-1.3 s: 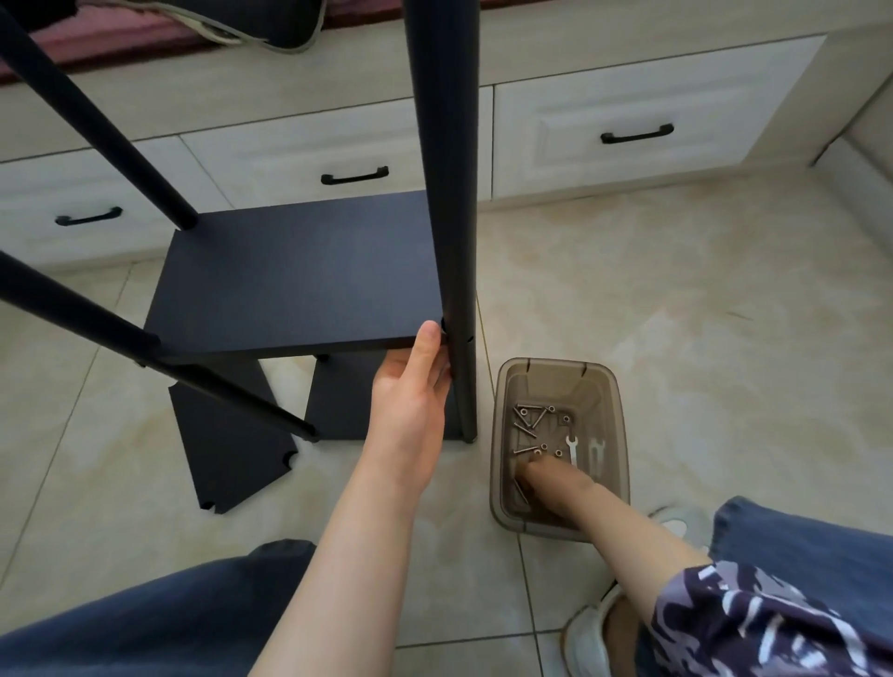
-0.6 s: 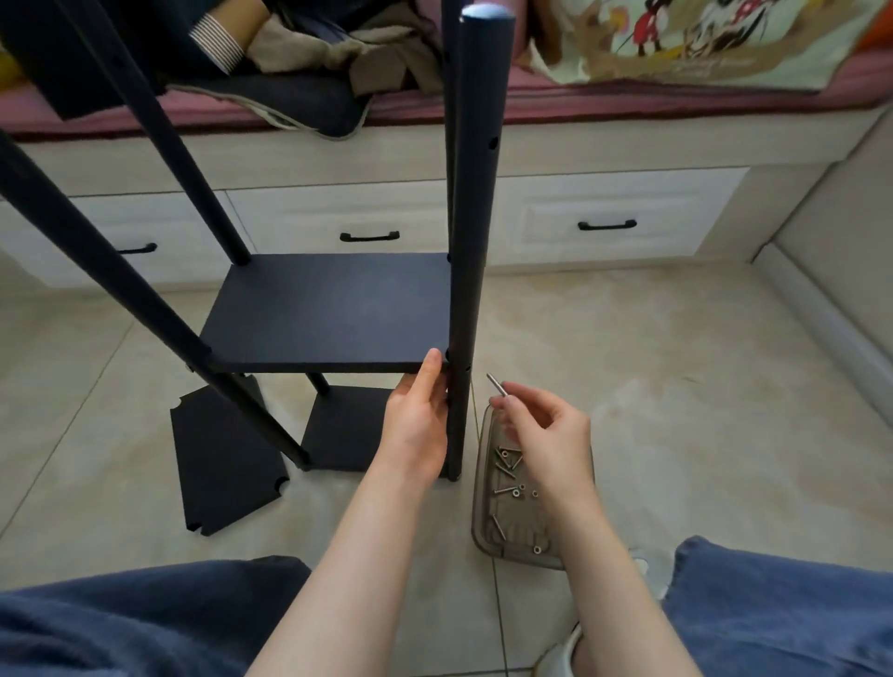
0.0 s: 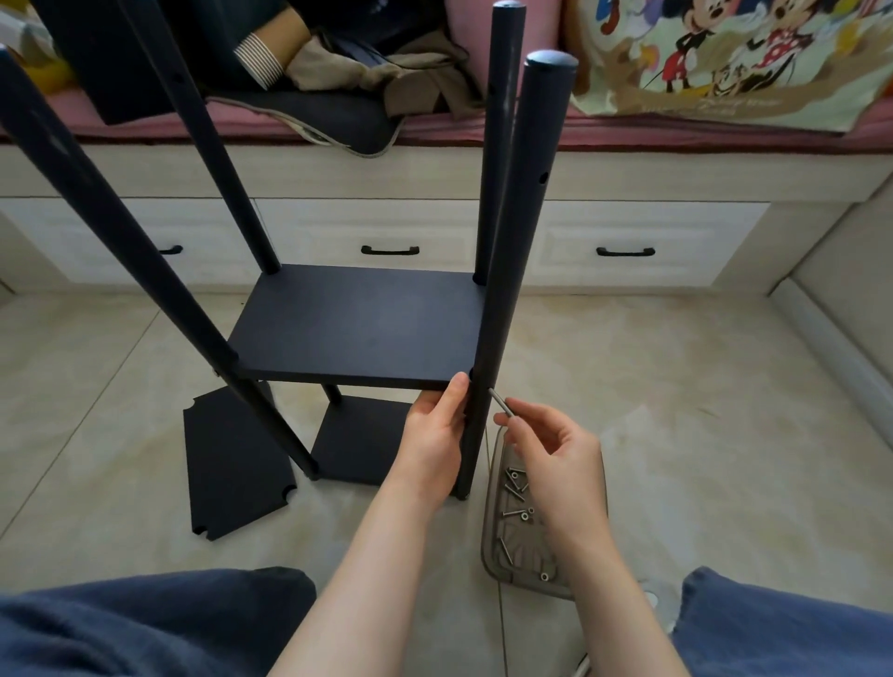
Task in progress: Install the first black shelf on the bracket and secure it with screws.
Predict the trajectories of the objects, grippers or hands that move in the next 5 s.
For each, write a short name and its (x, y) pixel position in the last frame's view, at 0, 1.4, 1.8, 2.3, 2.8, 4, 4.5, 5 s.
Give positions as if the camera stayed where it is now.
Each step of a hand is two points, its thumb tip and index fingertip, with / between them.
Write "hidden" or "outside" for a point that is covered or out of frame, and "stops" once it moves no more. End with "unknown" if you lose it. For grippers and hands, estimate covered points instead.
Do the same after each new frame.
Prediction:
left hand: (464, 375)/(479, 376) (463, 374)/(480, 375) (463, 374)/(480, 376) (463, 374)/(479, 376) (464, 375)/(481, 376) (493, 385)/(481, 344) (492, 381)/(474, 331) (494, 385)/(470, 364)
right hand: (512, 416)/(507, 399) (495, 399)/(495, 388) (498, 395)/(499, 388) (492, 392)/(497, 394) (498, 386)/(496, 385) (477, 327)/(467, 350) (475, 335)/(465, 354) (531, 480)/(527, 482)

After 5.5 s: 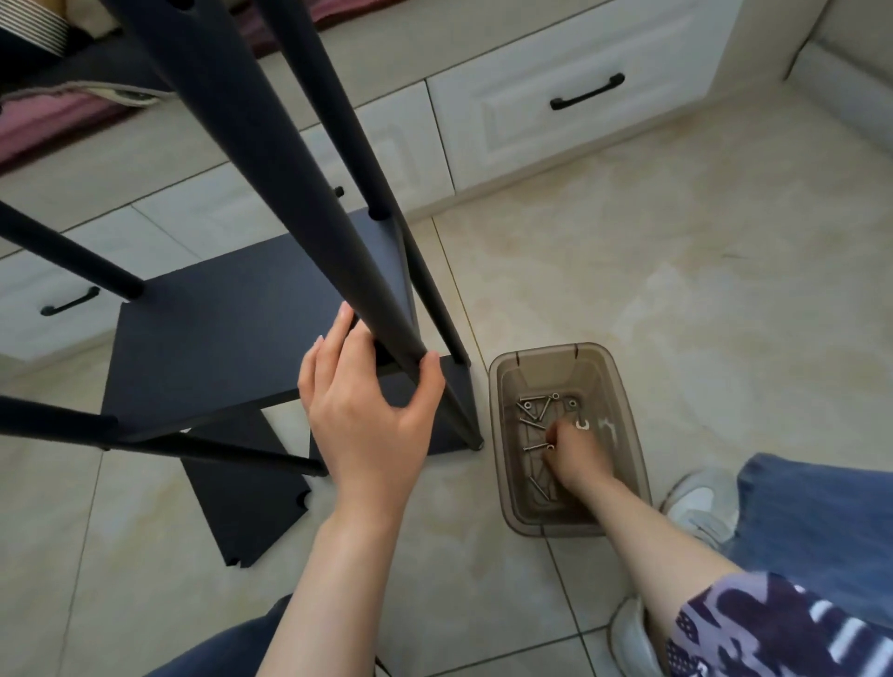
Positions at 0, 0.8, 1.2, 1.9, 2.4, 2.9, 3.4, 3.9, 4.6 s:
black four-pole shelf rack: (258, 324) (258, 324) (258, 324) (200, 320) (73, 324) (53, 362) (142, 439) (150, 467) (177, 473)
left hand: (423, 349)/(388, 314) (429, 352)/(396, 320) (426, 352)/(388, 297) (381, 298)/(356, 234) (141, 295)/(92, 222) outside (124, 455)/(125, 449) (135, 486)/(146, 487) (171, 516)/(116, 440)
right hand: (549, 448)/(549, 442) (553, 424)/(557, 445) (527, 320)/(507, 350) (412, 279)/(394, 312) (206, 233)/(213, 273) (71, 265)/(97, 289) (116, 349)/(157, 367) (105, 398)/(161, 401) (162, 438)/(202, 435)

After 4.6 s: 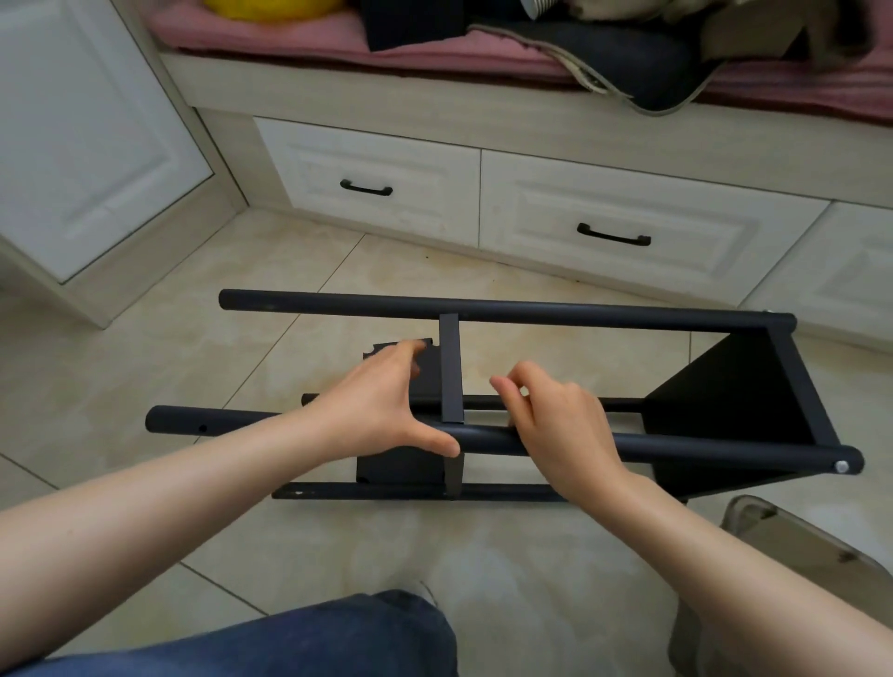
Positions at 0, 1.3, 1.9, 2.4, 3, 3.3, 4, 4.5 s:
black four-pole shelf rack: (451, 405) (462, 382) (464, 385) (463, 383) (464, 389) (462, 396) (465, 403) (469, 408)
small silver nut: (525, 392) hidden (494, 306) (487, 311) (491, 315) (490, 316) (499, 318) (502, 322)
left hand: (463, 452)/(428, 345) (460, 454)/(455, 312) (475, 460)/(455, 311) (477, 453)/(454, 314) (476, 455)/(461, 318) (487, 351)/(464, 346) (486, 334)/(449, 355) (496, 454)/(494, 386)
right hand: (493, 380)/(511, 396) (479, 286)/(498, 295) (484, 314)/(493, 306) (475, 321)/(493, 306) (477, 325)/(498, 311) (475, 328)/(497, 311) (486, 328)/(504, 312) (491, 329)/(505, 318)

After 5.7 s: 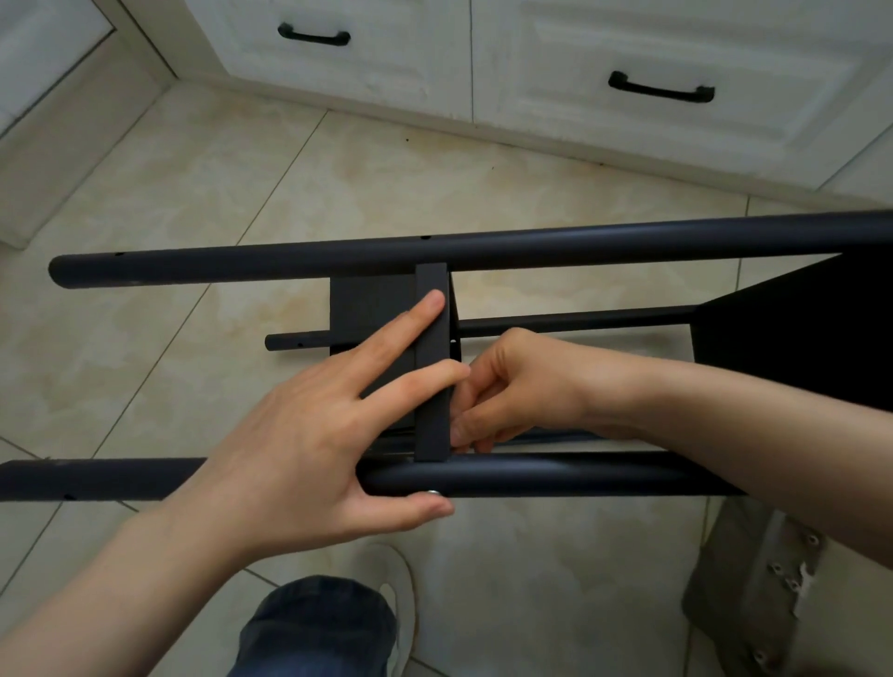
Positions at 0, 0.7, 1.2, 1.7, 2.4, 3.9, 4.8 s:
silver screw: (434, 493) (434, 497) (435, 507) (436, 508) (436, 511) stops
left hand: (457, 511)/(472, 369) (456, 519)/(476, 377) (454, 527)/(477, 387) (458, 529)/(480, 388) (455, 531)/(480, 392) (449, 531)/(475, 392) (448, 533)/(473, 397)
right hand: (443, 441)/(444, 444) (441, 440)/(443, 443) (436, 450)/(439, 454) (440, 450)/(429, 455) (441, 450)/(440, 456) stops

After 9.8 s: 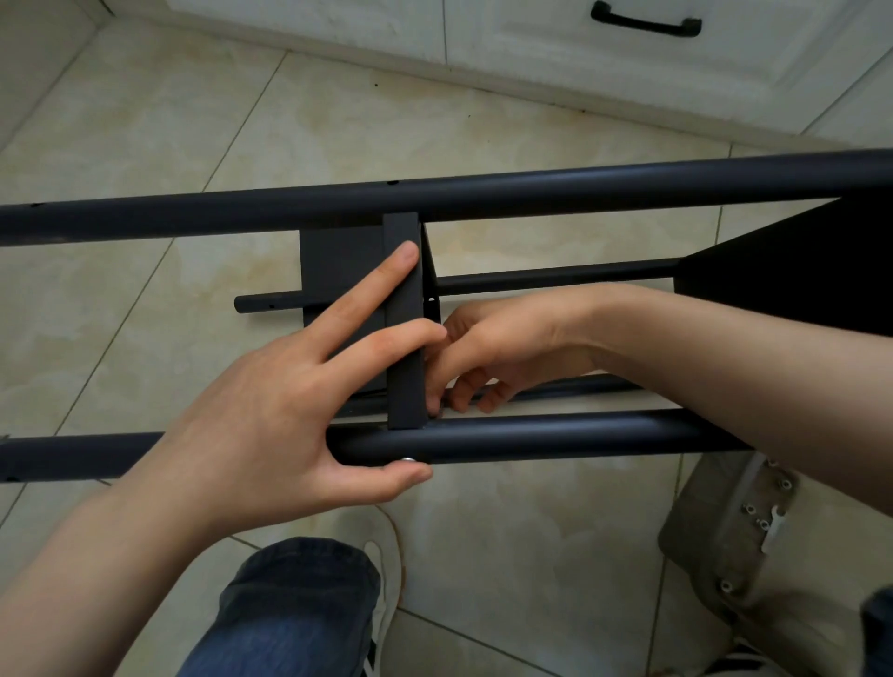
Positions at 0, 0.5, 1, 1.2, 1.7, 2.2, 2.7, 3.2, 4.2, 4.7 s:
black four-pole shelf rack: (406, 324) (406, 323) (410, 341) (408, 355) (413, 351) (411, 352) (411, 352) (413, 346) (493, 9) outside
silver screw: (407, 459) (408, 458) hidden hidden hidden hidden (407, 439) stops
left hand: (427, 478)/(449, 335) (427, 480)/(448, 337) (440, 475)/(456, 308) (432, 449)/(449, 291) (416, 438)/(433, 290) (399, 431)/(373, 379) (327, 468)/(280, 466) (311, 397)/(276, 394) outside unknown
right hand: (415, 400)/(421, 414) (421, 401)/(423, 410) (424, 387)/(417, 402) (444, 387)/(436, 398) (459, 381)/(427, 377) (418, 392)/(415, 401) (439, 384)/(431, 401) (511, 421)/(445, 398) (655, 102)/outside outside

